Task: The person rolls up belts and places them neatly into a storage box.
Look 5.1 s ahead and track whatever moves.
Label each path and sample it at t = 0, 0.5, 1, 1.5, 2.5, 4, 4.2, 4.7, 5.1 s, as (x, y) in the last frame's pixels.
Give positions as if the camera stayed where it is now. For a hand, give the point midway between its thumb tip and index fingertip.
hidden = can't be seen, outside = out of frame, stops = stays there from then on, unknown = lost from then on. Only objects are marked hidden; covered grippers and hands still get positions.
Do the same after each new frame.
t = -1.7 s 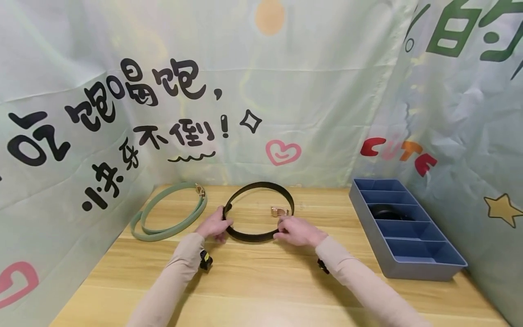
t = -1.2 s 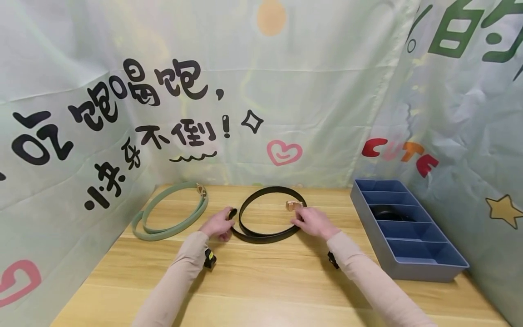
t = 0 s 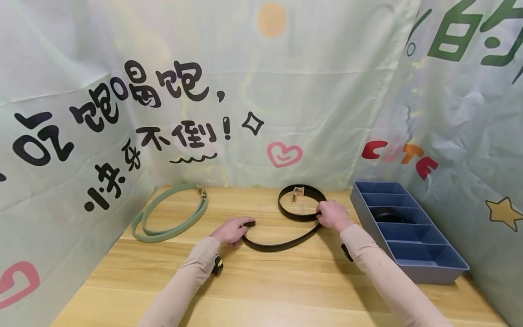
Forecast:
black belt with gold buckle: (293, 219) (299, 220) (304, 221) stops
left hand: (255, 224) (264, 223) (264, 227) (273, 234) (277, 231) (274, 247) (277, 245) stops
right hand: (323, 218) (288, 229) (272, 245) (276, 245) (274, 241) (274, 245) (275, 244) (278, 241) (277, 239)

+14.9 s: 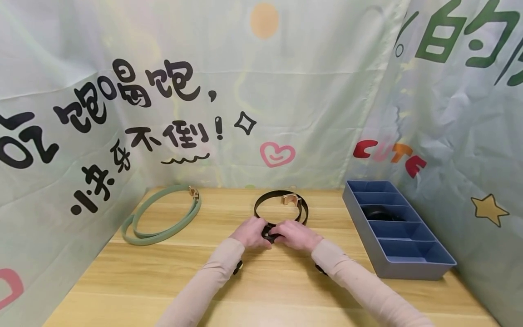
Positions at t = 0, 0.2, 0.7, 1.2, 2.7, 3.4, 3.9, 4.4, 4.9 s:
black belt with gold buckle: (281, 217) (281, 217) (280, 218) (279, 220) (269, 213) stops
left hand: (275, 242) (275, 242) (277, 238) (263, 225) (235, 216) (276, 225) (286, 232) (286, 235) (284, 242)
right hand: (276, 241) (275, 243) (277, 243) (283, 244) (293, 241) (291, 240) (291, 240) (288, 242) (284, 242)

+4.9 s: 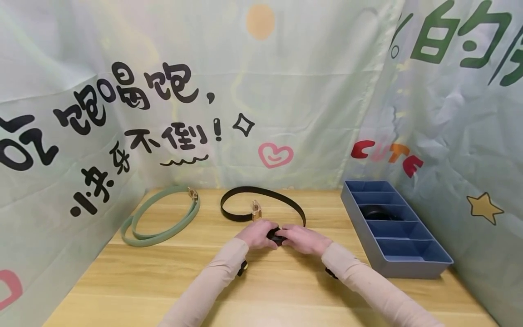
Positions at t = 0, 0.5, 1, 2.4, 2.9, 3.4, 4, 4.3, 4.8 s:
black belt with gold buckle: (265, 214) (264, 215) (263, 214) (264, 216) (266, 216) (270, 215) (276, 216) (278, 217) (279, 219)

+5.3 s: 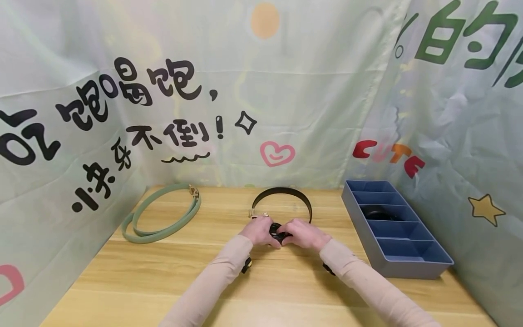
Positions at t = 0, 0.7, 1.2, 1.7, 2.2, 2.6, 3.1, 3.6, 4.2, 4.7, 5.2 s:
left hand: (281, 241) (281, 244) (282, 246) (283, 245) (284, 244) (281, 231) (253, 216) (241, 216) (240, 211) (229, 206) (228, 202)

